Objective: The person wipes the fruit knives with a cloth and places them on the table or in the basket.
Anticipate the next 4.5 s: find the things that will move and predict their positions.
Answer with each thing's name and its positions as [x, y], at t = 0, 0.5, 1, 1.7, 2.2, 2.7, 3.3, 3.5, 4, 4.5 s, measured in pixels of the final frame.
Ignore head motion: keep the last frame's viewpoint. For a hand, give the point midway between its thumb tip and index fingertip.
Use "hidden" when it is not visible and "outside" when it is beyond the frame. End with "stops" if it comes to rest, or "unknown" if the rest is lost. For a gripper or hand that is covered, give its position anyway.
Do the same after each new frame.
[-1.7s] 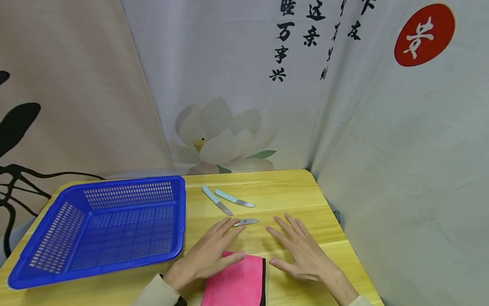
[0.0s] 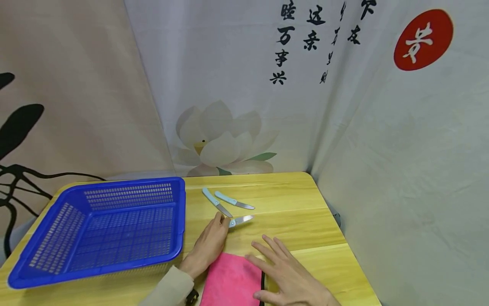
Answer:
fruit knife with light blue handle: [232, 223] [230, 210] [208, 202] [200, 204] [194, 211] [203, 216] [198, 227] [206, 221] [206, 219] [203, 215]
pink cloth with black trim: [232, 281] [232, 281] [232, 281] [229, 279] [234, 271] [235, 230] [225, 227] [233, 222] [254, 206] [244, 209]
left hand: [221, 224] [221, 213] [199, 206] [190, 210] [188, 213] [198, 220] [202, 222] [202, 222] [200, 222] [199, 218]
right hand: [245, 274] [233, 281] [220, 289] [213, 288] [228, 273] [226, 233] [214, 229] [221, 224] [244, 211] [233, 214]

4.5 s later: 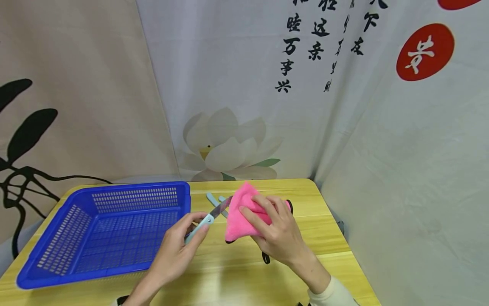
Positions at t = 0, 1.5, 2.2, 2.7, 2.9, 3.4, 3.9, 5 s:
fruit knife with light blue handle: [210, 218] [213, 219] [209, 220] [202, 226] [204, 226] [208, 223] [207, 222] [208, 217]
pink cloth with black trim: [250, 212] [251, 211] [237, 223] [229, 228] [231, 226] [238, 220] [243, 214] [246, 216]
right hand: [238, 217] [240, 216] [224, 226] [216, 230] [218, 228] [224, 223] [231, 218] [232, 220]

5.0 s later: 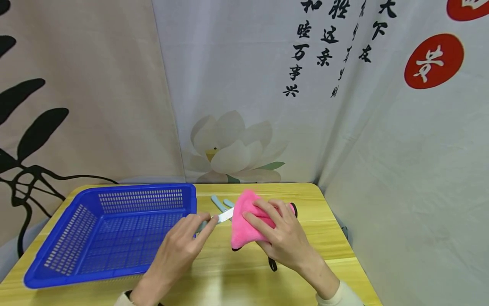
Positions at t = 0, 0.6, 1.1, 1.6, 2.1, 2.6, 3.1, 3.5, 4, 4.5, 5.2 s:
pink cloth with black trim: [254, 219] [243, 225] [254, 218] [275, 207] [262, 217] [244, 227] [252, 223] [264, 216] [273, 211] [245, 228] [257, 222]
right hand: [241, 223] [231, 229] [243, 221] [264, 213] [249, 221] [232, 231] [239, 226] [252, 220] [260, 216] [232, 231] [245, 223]

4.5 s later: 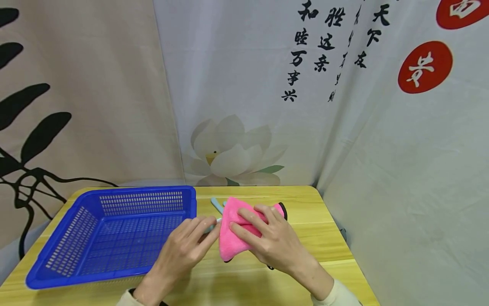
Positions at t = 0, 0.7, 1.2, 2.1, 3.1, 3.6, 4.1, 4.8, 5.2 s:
fruit knife with light blue handle: [219, 221] [223, 222] [220, 224] [218, 223] [215, 227] [191, 214] [175, 200] [165, 237] [165, 237]
pink cloth with black trim: [244, 228] [256, 222] [272, 213] [245, 231] [261, 220] [272, 216] [277, 221] [279, 225] [284, 227]
left hand: [211, 226] [212, 226] [212, 227] [211, 228] [204, 231] [183, 217] [168, 205] [169, 212] [189, 213]
right hand: [232, 231] [244, 224] [260, 218] [232, 233] [250, 222] [261, 221] [265, 226] [267, 229] [273, 232]

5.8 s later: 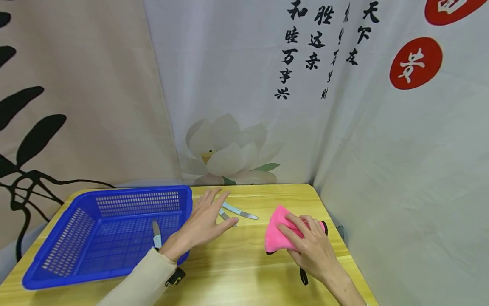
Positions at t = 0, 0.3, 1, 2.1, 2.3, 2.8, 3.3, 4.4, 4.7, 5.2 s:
pink cloth with black trim: [288, 229] [292, 232] [293, 235] [285, 238] [285, 238] [283, 233] [276, 227] [234, 234] [243, 227] [261, 216]
fruit knife with light blue handle: [240, 212] [240, 212] [240, 212] [238, 208] [239, 206] [244, 199] [232, 200] [176, 223] [185, 222] [184, 224]
fruit knife with light blue handle: [225, 216] [225, 216] [230, 215] [206, 213] stops
left hand: [228, 204] [239, 201] [236, 204] [230, 215] [233, 210] [240, 204] [233, 212] [207, 228] [205, 229] [201, 232]
right hand: [278, 233] [281, 236] [284, 238] [275, 242] [275, 241] [274, 237] [266, 230] [223, 236] [231, 230] [250, 220]

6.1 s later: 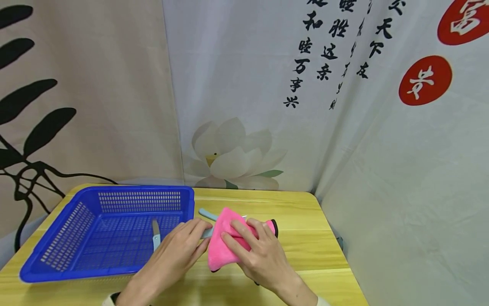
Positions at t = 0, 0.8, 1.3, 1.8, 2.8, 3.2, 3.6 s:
pink cloth with black trim: [234, 239] [250, 228] [273, 219] [248, 235] [246, 231] [258, 225] [261, 222]
right hand: [221, 241] [239, 232] [264, 222] [236, 237] [234, 233] [248, 227] [251, 226]

